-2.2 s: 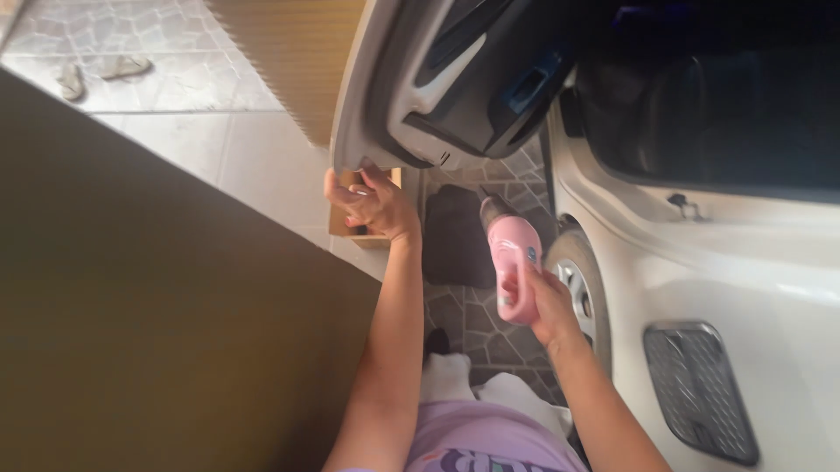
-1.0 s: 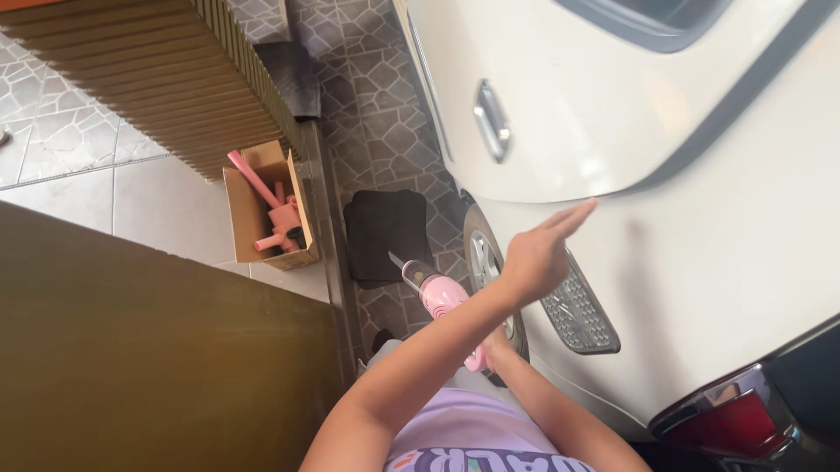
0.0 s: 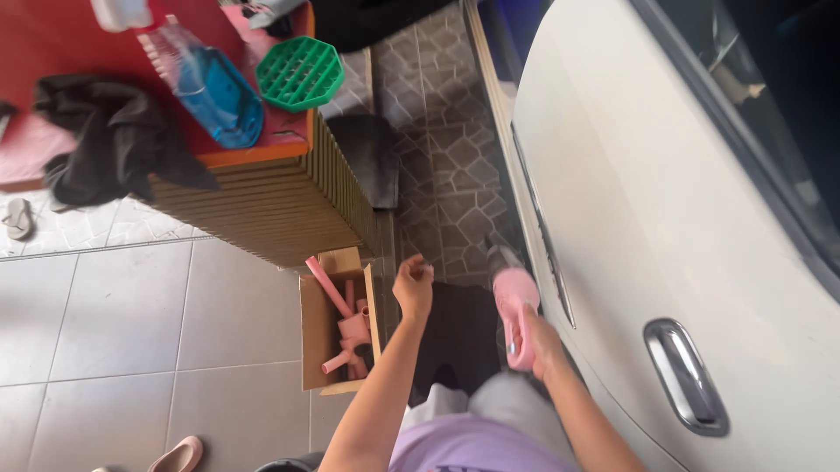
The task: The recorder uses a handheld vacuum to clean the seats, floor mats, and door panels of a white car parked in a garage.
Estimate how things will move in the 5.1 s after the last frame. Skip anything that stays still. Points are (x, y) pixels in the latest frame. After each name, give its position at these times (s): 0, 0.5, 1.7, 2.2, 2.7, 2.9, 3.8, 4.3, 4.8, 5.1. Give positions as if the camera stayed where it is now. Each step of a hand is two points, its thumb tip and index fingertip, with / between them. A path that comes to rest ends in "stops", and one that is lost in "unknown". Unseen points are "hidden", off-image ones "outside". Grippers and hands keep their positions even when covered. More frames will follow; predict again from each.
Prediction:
pink handheld vacuum: (513, 291) (490, 146) outside outside outside outside outside outside outside outside
left hand: (429, 268)/(421, 258) (420, 171)/(418, 171) (341, 52)/(336, 57) (389, 4)/(382, 10) outside outside outside outside outside outside
right hand: (528, 303)/(517, 322) (500, 149)/(495, 169) outside outside outside outside outside outside outside outside

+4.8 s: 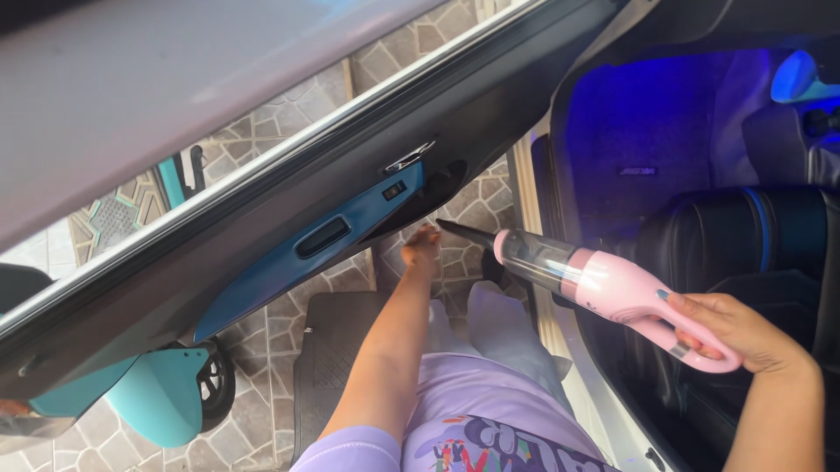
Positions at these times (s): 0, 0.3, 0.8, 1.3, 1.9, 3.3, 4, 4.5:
pink handheld vacuum: (593, 279) (588, 268) (487, 217) (432, 215) (534, 259) (750, 180) (751, 187) (749, 198)
left hand: (427, 222)/(432, 221) (394, 245)/(398, 233) (382, 281)/(377, 273) (353, 290)/(354, 291) (310, 328)/(297, 326) outside outside outside
right hand: (670, 296)/(665, 324) (666, 284)/(666, 299) (562, 216)/(575, 214) (495, 209)/(528, 207) (614, 293)/(623, 294) (749, 260)/(703, 268) (748, 268)/(704, 273) (725, 260)/(688, 262)

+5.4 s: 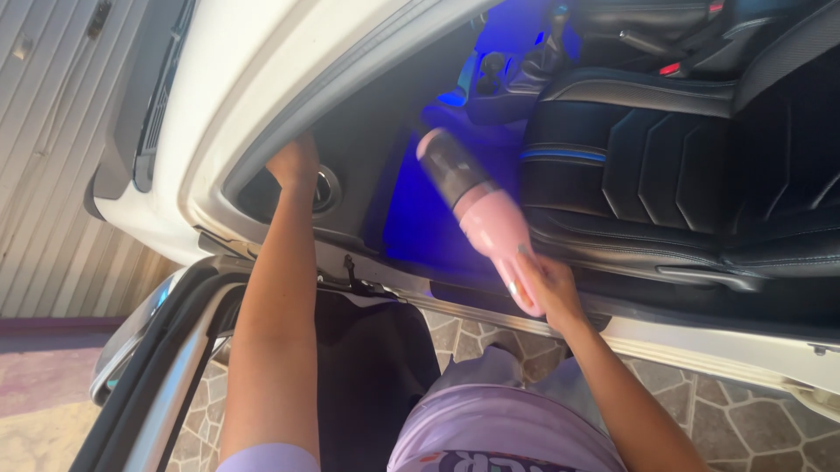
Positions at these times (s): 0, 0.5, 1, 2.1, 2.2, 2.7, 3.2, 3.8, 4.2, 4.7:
pink handheld vacuum: (486, 216) (506, 276) (672, 235) (703, 312) (734, 348) (681, 411) (654, 336) (652, 332) (639, 333) (670, 344)
left hand: (300, 117)/(294, 116) (335, 172)/(327, 139) (461, 241)/(444, 208) (529, 359)/(507, 336) (532, 370)/(511, 346) (542, 436)/(522, 410) (539, 449)/(521, 427) (572, 421)/(555, 401) (570, 437)/(555, 415) (569, 440)/(555, 418)
right hand: (521, 257)/(516, 275) (550, 310)/(548, 334) (685, 260)/(678, 276) (742, 354)/(737, 368) (773, 391)/(764, 410) (722, 464)/(721, 469) (678, 361)/(691, 364) (677, 349)/(685, 365) (659, 345)/(659, 367) (696, 365)/(686, 382)

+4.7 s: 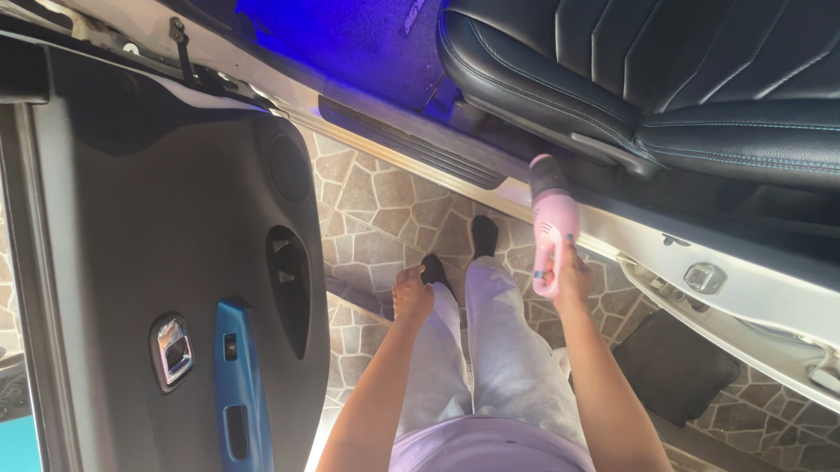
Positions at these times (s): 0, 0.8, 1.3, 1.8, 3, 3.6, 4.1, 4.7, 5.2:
pink handheld vacuum: (553, 214) (584, 220) (597, 209) (460, 163) (500, 184) (376, 134) (405, 107) (407, 16) (406, 29)
left hand: (429, 286)/(422, 265) (428, 286)/(421, 266) (444, 283)/(438, 263) (420, 268)/(409, 252) (450, 241)/(451, 236) (432, 242)/(433, 236) (434, 194)/(437, 191) (394, 113)/(393, 110) (395, 94)/(409, 94)
right hand: (567, 237)/(552, 250) (585, 238)/(587, 256) (610, 215)/(616, 239) (478, 182)/(488, 199) (530, 196)/(543, 210) (404, 145)/(414, 153) (430, 122)/(441, 139) (411, 51)/(410, 67) (397, 64)/(399, 69)

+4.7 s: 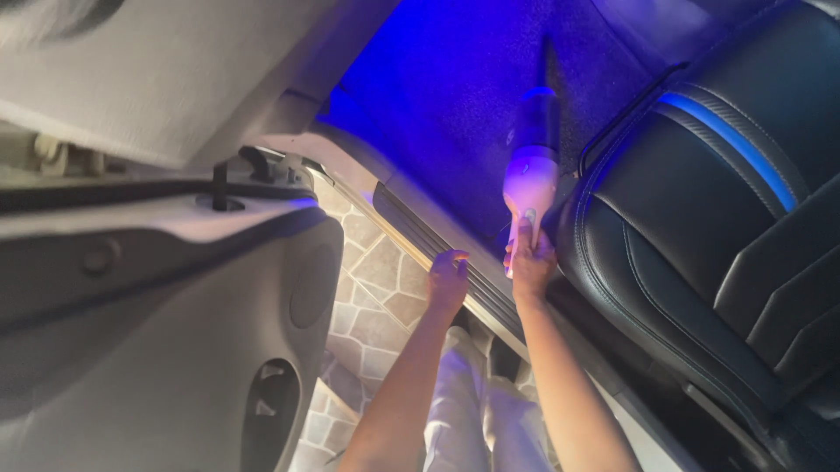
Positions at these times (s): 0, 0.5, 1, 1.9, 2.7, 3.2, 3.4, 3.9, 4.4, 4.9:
pink handheld vacuum: (530, 177) (527, 202) (567, 122) (520, 348) (540, 332) (547, 351) (543, 362) (512, 310) (474, 164) (503, 173)
left hand: (464, 260)/(463, 254) (477, 256)/(493, 255) (490, 185)/(503, 181) (488, 224)/(477, 208) (502, 234)/(497, 234) (459, 269)/(459, 253) (454, 289)/(453, 275) (437, 292)/(439, 279) (398, 279)/(396, 278) (426, 307)/(426, 291)
right hand: (520, 222)/(511, 236) (501, 245)/(498, 243) (530, 157)/(510, 165) (515, 409)/(521, 397) (539, 403)/(544, 388) (550, 417)/(550, 407) (553, 430)/(551, 420) (528, 363)/(523, 374) (483, 196)/(479, 217) (524, 202)/(513, 225)

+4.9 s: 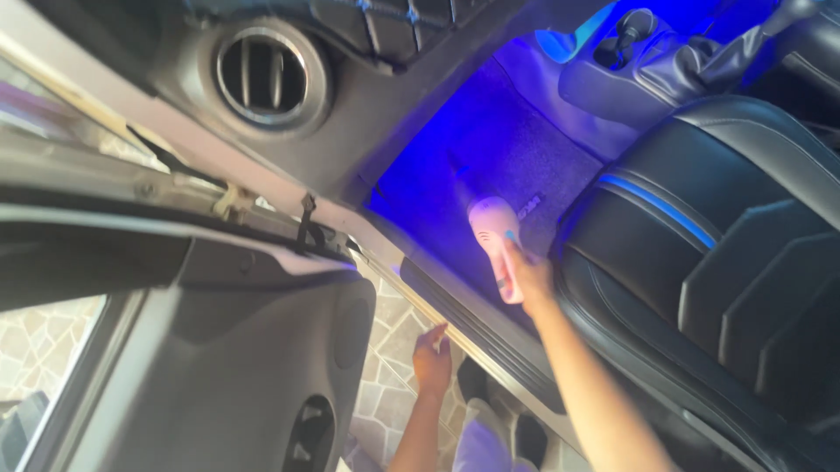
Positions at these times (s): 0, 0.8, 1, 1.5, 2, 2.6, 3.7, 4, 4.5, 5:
pink handheld vacuum: (492, 223) (553, 260) (580, 288) (639, 348) outside outside outside outside outside outside
front car door with blue armrest: (210, 387) (210, 387) (210, 387) (210, 387) (210, 387) (210, 387) (210, 387) (210, 387) outside outside
left hand: (444, 338)/(444, 324) (443, 252)/(443, 235) (438, 167)/(435, 153) (527, 207)/(551, 207) (499, 393)/(502, 344) outside outside outside outside unknown
right hand: (509, 241)/(504, 261) (604, 332)/(568, 331) (658, 373)/(610, 368) (734, 444)/(679, 452) outside outside outside outside outside unknown

